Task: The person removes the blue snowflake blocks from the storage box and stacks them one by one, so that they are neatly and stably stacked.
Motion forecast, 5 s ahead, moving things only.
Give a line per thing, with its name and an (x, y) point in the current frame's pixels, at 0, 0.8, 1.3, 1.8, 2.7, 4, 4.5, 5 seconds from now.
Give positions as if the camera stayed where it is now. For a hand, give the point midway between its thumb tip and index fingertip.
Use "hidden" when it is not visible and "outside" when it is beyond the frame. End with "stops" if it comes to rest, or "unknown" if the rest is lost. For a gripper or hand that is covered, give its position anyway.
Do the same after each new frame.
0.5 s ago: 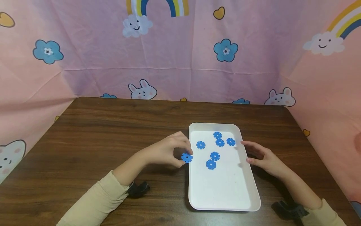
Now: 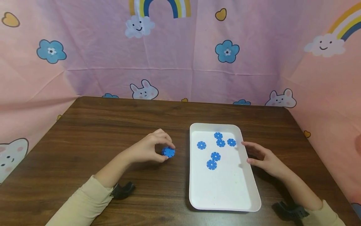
left hand: (166, 155) (162, 152) (162, 153) (162, 152) (162, 152) (190, 156) (203, 163) (208, 166)

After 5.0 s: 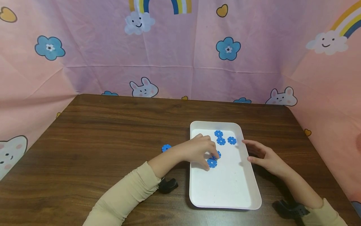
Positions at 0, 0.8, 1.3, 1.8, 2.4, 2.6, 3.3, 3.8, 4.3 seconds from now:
blue snowflake block: (212, 163) (210, 163) (212, 161) (203, 157) (184, 150) (179, 149) (168, 148) stops
left hand: (208, 165) (207, 166) (208, 164) (198, 159) (180, 152) (175, 151) (165, 149) stops

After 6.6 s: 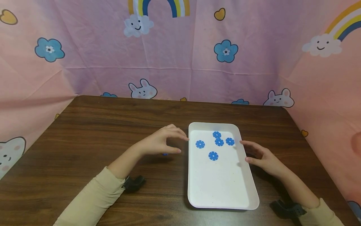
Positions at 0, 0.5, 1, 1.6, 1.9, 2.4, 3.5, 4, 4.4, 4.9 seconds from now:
blue snowflake block: (213, 156) (213, 156) (213, 156) (213, 156) (213, 157) (212, 157) (208, 151) (196, 149) (181, 147) (172, 149)
left hand: (179, 147) (196, 152) (208, 156) (209, 157) (208, 158) (208, 159) (204, 153) (192, 151) (177, 149) (168, 150)

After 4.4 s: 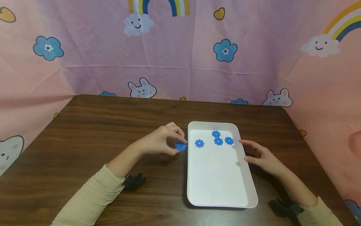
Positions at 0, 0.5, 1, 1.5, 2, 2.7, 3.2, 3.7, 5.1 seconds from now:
blue snowflake block: (180, 146) (171, 148) (164, 147) (165, 148) stops
left hand: (176, 148) (167, 149) (161, 147) (161, 149) (161, 150) (161, 149) (169, 143) (185, 143) (196, 145)

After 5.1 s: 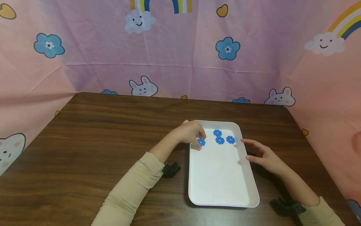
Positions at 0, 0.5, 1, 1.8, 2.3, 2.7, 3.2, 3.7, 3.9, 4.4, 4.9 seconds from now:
blue snowflake block: (201, 142) (201, 143) (201, 143) (197, 135) (187, 137) (178, 140) (168, 144) (167, 146) stops
left hand: (198, 144) (197, 145) (197, 144) (194, 137) (184, 139) (174, 141) (165, 145) (164, 147) stops

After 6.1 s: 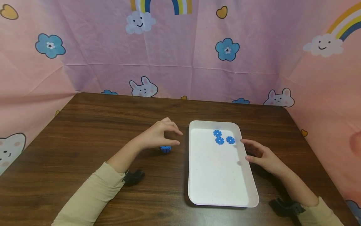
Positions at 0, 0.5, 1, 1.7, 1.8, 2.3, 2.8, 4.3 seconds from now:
left hand: (174, 140) (191, 140) (206, 142) (215, 141) stops

